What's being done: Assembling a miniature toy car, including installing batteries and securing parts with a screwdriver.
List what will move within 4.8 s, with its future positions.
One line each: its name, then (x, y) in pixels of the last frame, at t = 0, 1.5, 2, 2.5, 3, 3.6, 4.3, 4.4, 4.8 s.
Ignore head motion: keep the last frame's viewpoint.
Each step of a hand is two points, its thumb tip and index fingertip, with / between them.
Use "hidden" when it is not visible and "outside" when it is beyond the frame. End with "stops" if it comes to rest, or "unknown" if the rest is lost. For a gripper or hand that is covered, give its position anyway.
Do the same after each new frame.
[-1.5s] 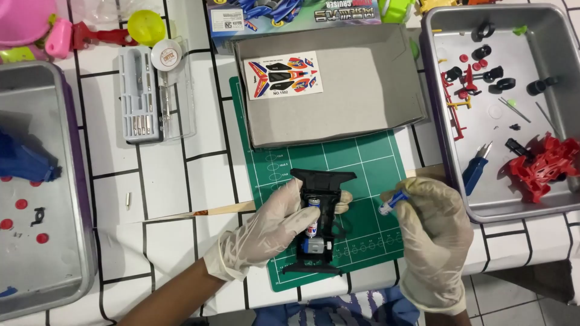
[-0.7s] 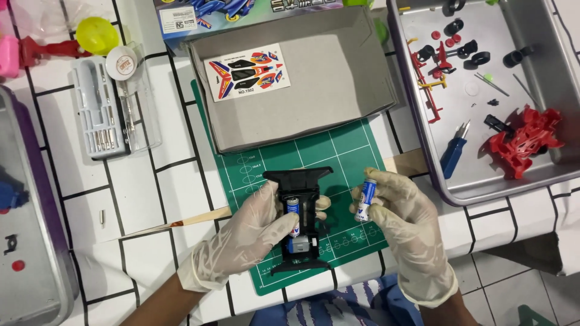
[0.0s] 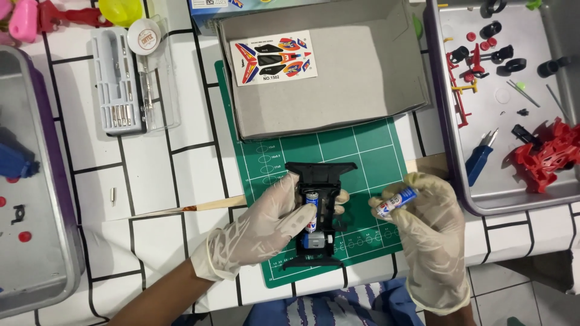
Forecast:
black toy car chassis: (318, 215) (315, 214) (311, 224) (310, 226) (316, 223) stops
blue and white AA battery: (395, 202) (321, 205) (319, 220) (320, 220) (324, 217) stops
blue-handled screwdriver: (480, 158) (480, 158) (480, 158) (469, 167) (422, 235) (383, 229) (378, 232) stops
left hand: (315, 205)/(332, 176) (320, 215)/(291, 170) (324, 228)/(339, 202) (324, 229)/(341, 207) (331, 226)/(341, 201) (331, 228)/(332, 216) stops
right hand: (394, 213)/(413, 185) (342, 237)/(330, 227) (485, 250)/(491, 215) (480, 171)/(464, 154) (401, 237)/(409, 219) (372, 230)/(375, 218) (369, 231)/(373, 221) (367, 229)/(366, 225) (366, 228)/(375, 217)

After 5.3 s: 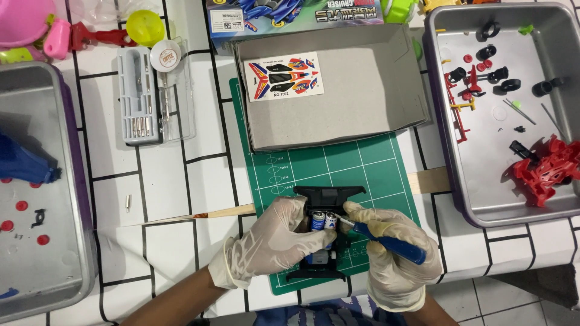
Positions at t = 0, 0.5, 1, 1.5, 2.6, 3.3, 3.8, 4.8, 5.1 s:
left hand: (332, 238)/(334, 226) (337, 236)/(332, 231) (331, 241)/(327, 234) (331, 238)/(321, 237) (336, 236)/(326, 233) (336, 237)/(338, 228) (327, 242)/(313, 235) (338, 234)/(323, 238) (324, 243)/(333, 222)

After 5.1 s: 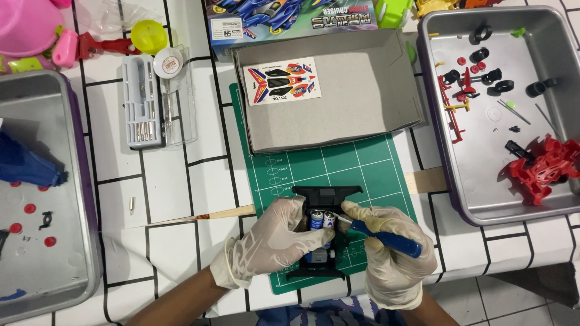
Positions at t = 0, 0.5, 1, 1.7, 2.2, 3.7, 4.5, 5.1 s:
black toy car chassis: (321, 231) (321, 231) (320, 230) (320, 230) (320, 230) (329, 247) (321, 161) (316, 189)
blue and white AA battery: (316, 224) (316, 223) (316, 223) (316, 223) (316, 223) (324, 245) hidden hidden
blue and white AA battery: (329, 223) (329, 223) (329, 222) (328, 222) (329, 222) (338, 243) hidden hidden
blue-handled screwdriver: (378, 235) (378, 235) (377, 235) (377, 234) (378, 235) (461, 153) (58, 265) (75, 256)
left hand: (321, 241)/(331, 221) (335, 234)/(331, 233) (333, 235)/(334, 228) (336, 233)/(332, 229) (336, 233)/(334, 228) (343, 228)/(355, 212) outside (299, 212)/(284, 220)
right hand: (370, 237)/(373, 226) (369, 237)/(372, 226) (369, 237)/(373, 227) (369, 236)/(373, 227) (369, 238)/(373, 227) (460, 167)/(470, 164) (61, 229)/(42, 245) outside

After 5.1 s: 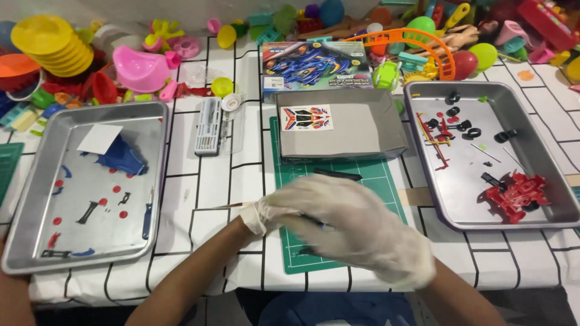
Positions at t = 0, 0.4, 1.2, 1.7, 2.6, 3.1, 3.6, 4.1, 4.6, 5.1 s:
black toy car chassis: (330, 178) (328, 211) (324, 205) (325, 204) (323, 206) (322, 210) (321, 209) (323, 198) (325, 218) (325, 207)
blue and white AA battery: hidden (324, 207) (320, 205) (322, 204) (321, 205) (319, 213) (312, 224) (242, 226) (180, 228) (124, 230)
blue and white AA battery: hidden (332, 209) (328, 206) (336, 208) (347, 217) (353, 223) (337, 224) (262, 226) (196, 227) (137, 228)
left hand: (316, 195)/(303, 203) (325, 186)/(310, 201) (317, 185)/(301, 195) (310, 189)/(301, 195) (321, 184)/(301, 193) (322, 186)/(300, 194) (321, 186)/(300, 193) (318, 187)/(298, 196) (329, 189)/(320, 207) (322, 187)/(317, 191)
right hand: (278, 220)/(263, 202) (338, 220)/(345, 196) (333, 209)/(336, 202) (333, 208)/(338, 199) (327, 204)/(330, 194) (330, 208)/(334, 205) (317, 218)/(317, 211) (161, 231)/(152, 223) (95, 249)/(97, 253) (183, 257)/(169, 253)

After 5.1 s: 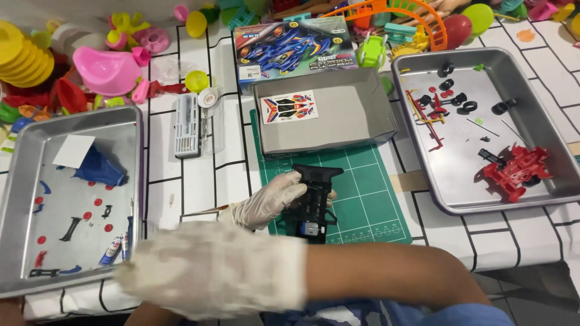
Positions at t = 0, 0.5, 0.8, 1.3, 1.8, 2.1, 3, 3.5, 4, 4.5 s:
tiny black plastic part: (485, 139) (485, 139) (485, 139) (485, 139) (485, 139) (485, 139) (485, 139) (348, 207) hidden hidden
left hand: (308, 187)/(305, 190) (309, 180)/(312, 190) (315, 175)/(331, 179) (318, 175)/(333, 178) (318, 174)/(327, 189) (324, 180)/(324, 186) (313, 183)/(314, 184) (314, 179)/(312, 181) (318, 182)/(322, 175) (312, 185)/(321, 179)
right hand: (167, 276)/(151, 275) (547, 212)/(573, 200) (536, 159)/(535, 146) (493, 139)/(489, 131) (458, 156)/(462, 146) (369, 200)/(370, 190) (357, 197)/(348, 185) (351, 199)/(340, 189) (330, 179)/(325, 165) (338, 189)/(332, 172)

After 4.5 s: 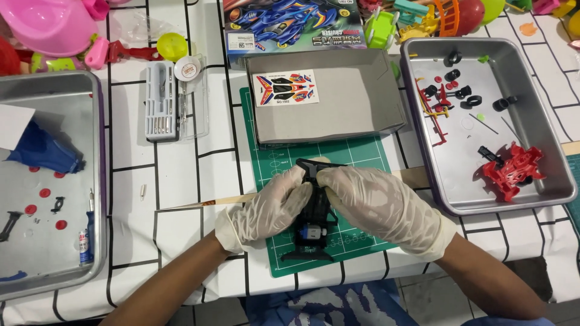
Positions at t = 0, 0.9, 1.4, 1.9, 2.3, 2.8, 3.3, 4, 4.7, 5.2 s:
black slotted plastic clip: (488, 155) (488, 155) (488, 155) (488, 155) (488, 155) (488, 155) (488, 155) (488, 155) (493, 146) (386, 203)
left hand: (312, 188)/(321, 180) (315, 185)/(325, 149) (308, 188)/(324, 149) (312, 189)/(319, 147) (324, 183)/(321, 146) (302, 185)/(313, 162) (324, 183)/(335, 161) (321, 186)/(335, 171) (313, 187)/(295, 200) (313, 186)/(297, 200)
right hand: (341, 195)/(336, 175) (333, 198)/(354, 171) (324, 189)/(344, 163) (322, 187)/(338, 167) (326, 188)/(337, 162) (319, 190)/(331, 159) (402, 207)/(390, 174) (506, 158)/(501, 146) (491, 152)/(488, 138) (408, 212)/(415, 191)

